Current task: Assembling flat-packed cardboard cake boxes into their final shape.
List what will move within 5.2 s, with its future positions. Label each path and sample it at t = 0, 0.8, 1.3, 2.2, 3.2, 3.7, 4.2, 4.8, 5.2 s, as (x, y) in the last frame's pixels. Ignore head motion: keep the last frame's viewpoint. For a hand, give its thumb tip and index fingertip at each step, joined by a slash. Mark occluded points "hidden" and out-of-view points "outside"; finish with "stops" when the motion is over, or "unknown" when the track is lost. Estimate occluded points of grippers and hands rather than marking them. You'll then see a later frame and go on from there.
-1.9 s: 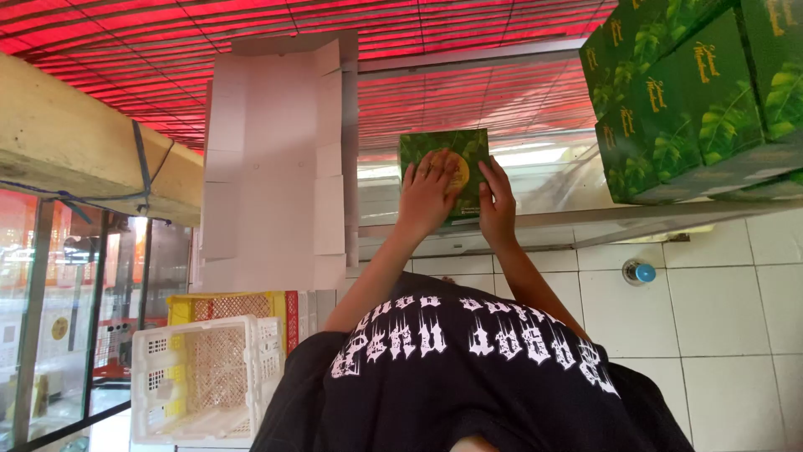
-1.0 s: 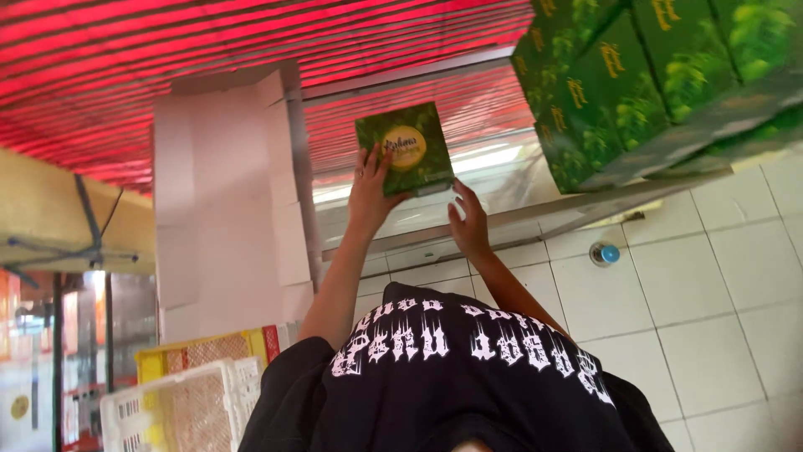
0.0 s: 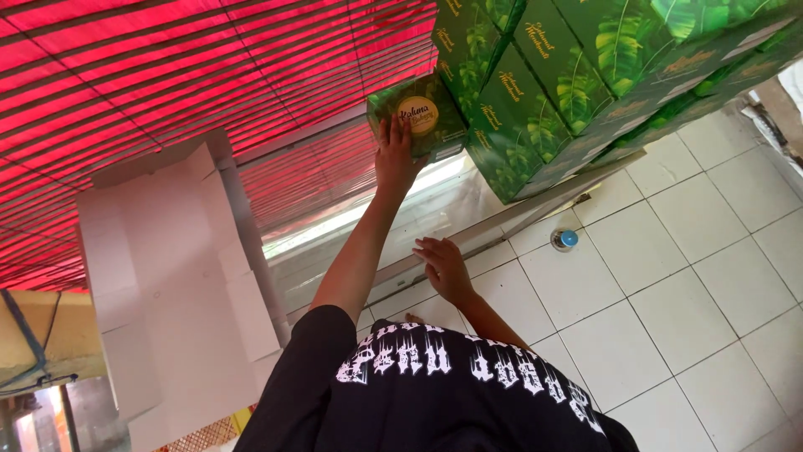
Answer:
foldable cardboard box blank: (178, 291) (178, 291) (178, 291) (178, 291) (184, 312) (186, 309) (84, 369) (263, 219) (314, 225)
left hand: (429, 157)/(406, 118) (434, 152)/(415, 113) (376, 206)/(360, 182) (274, 315)/(238, 307) (262, 325)/(259, 310) (232, 341)/(229, 333) (125, 398)/(113, 386) (340, 260)/(320, 240) (370, 235)/(354, 223)
right hand: (430, 263)/(415, 250) (430, 262)/(416, 249) (424, 258)/(414, 251) (383, 258)/(376, 235) (382, 260)/(374, 238) (383, 260)/(374, 239) (383, 261)/(376, 240) (386, 263)/(377, 243) (401, 245)/(394, 233)

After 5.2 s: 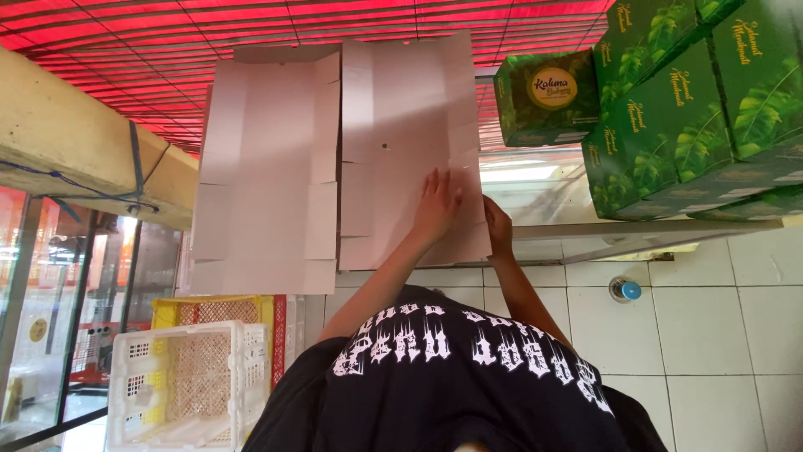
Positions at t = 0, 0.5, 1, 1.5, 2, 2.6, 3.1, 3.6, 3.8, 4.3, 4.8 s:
left hand: (457, 185)/(444, 168) (449, 214)/(449, 187) (463, 267)/(459, 220) (454, 251)/(466, 227) (445, 238)/(445, 217) (456, 219)/(441, 192) (462, 220)/(454, 207) (455, 218)/(452, 205) (459, 217)/(461, 216) (456, 219)/(449, 222) (460, 221)/(452, 227)
right hand: (479, 208)/(476, 195) (470, 213)/(474, 197) (471, 212)/(474, 196) (476, 207)/(474, 204) (478, 209)/(476, 197) (478, 206)/(480, 194) (468, 217)/(473, 218) (470, 220)/(473, 225) stops

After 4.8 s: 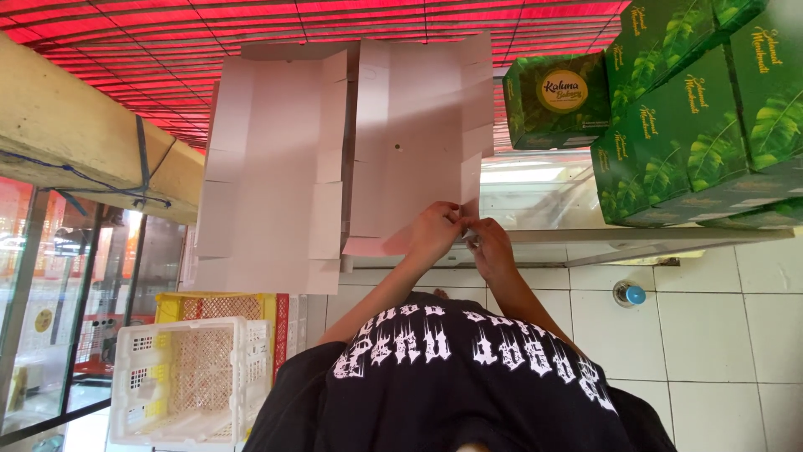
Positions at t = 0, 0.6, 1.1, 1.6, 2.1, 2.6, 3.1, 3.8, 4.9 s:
left hand: (465, 222)/(457, 228) (469, 222)/(459, 224) (471, 221)/(460, 226) (464, 221)/(463, 221) (460, 220)/(459, 210) (463, 219)/(466, 224) (468, 220)/(467, 229) (434, 243)/(436, 239) (382, 230)/(387, 216)
right hand: (475, 222)/(476, 226) (479, 217)/(479, 221) (475, 224)/(477, 227) (476, 219)/(473, 230) (471, 222)/(469, 224) (469, 221)/(470, 227) (471, 221)/(472, 225) (473, 217)/(477, 215) (409, 263)/(408, 251)

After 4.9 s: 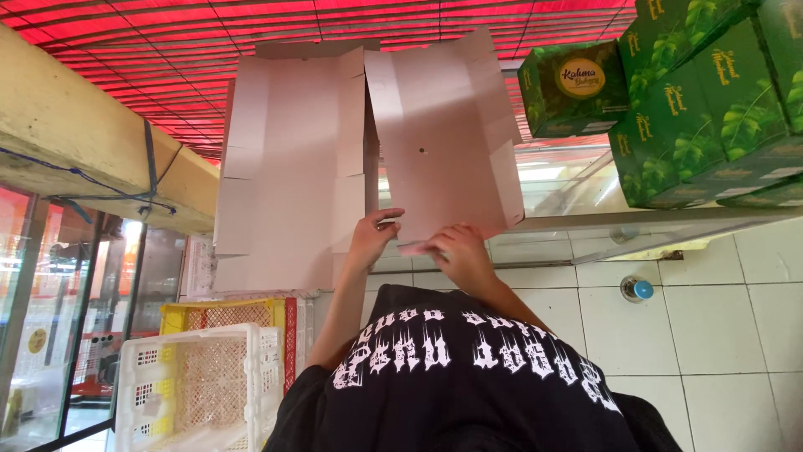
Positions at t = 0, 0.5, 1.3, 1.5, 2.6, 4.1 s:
left hand: (398, 226)/(402, 212) (403, 221)/(396, 210) (415, 231)/(399, 208) (419, 227)/(403, 208) (415, 225)/(404, 209) (410, 238)/(400, 244)
right hand: (429, 257)/(428, 245) (438, 239)/(444, 238) (429, 237)/(434, 234) (435, 235)/(435, 227) (432, 238)/(422, 224) (412, 240)/(408, 241)

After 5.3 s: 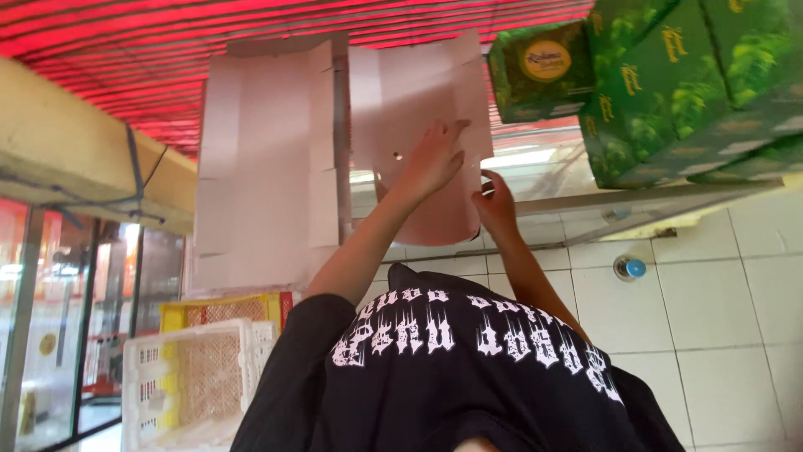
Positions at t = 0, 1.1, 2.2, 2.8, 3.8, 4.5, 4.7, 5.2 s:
foldable cardboard box blank: (419, 144) (428, 143) (423, 149) (424, 155) (421, 160) (419, 166) stops
left hand: (460, 156)/(466, 122) (463, 152)/(468, 132) (452, 182)/(458, 158) (465, 193)/(464, 172) (460, 189)/(460, 173) (462, 193)/(457, 175) (463, 193)/(458, 175) (458, 183)/(457, 175)
right hand: (473, 193)/(481, 172) (480, 186)/(481, 189) (481, 171)/(472, 173) (476, 174)/(469, 173) (471, 179)/(468, 177) (471, 178)/(465, 176) (473, 178)/(467, 174) (468, 177)/(463, 186)

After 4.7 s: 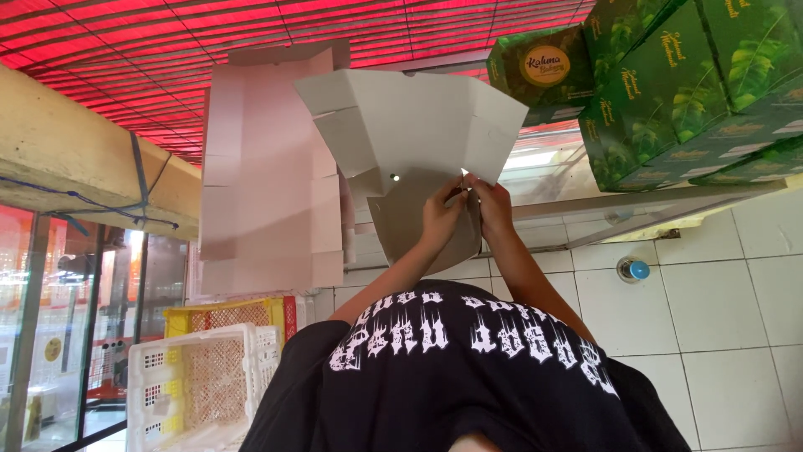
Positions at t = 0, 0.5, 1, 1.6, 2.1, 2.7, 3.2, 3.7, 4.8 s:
foldable cardboard box blank: (420, 167) (423, 169) (420, 170) (423, 167) (423, 168) (424, 161) (419, 148) (400, 161) (408, 171)
left hand: (465, 194)/(460, 176) (460, 184)/(459, 176) (459, 181)/(467, 183) (459, 181)/(464, 184) (475, 190)/(463, 179) (486, 199)/(465, 180) (469, 174)/(455, 162) (445, 153)/(441, 123) (450, 172)/(447, 144)
right hand: (475, 179)/(469, 175) (470, 178)/(465, 187) (469, 182)/(469, 183) (467, 184)/(466, 184) (481, 193)/(480, 184) (505, 147)/(508, 144) (498, 162)/(508, 157) (474, 177)/(482, 177) (477, 167)/(490, 173)

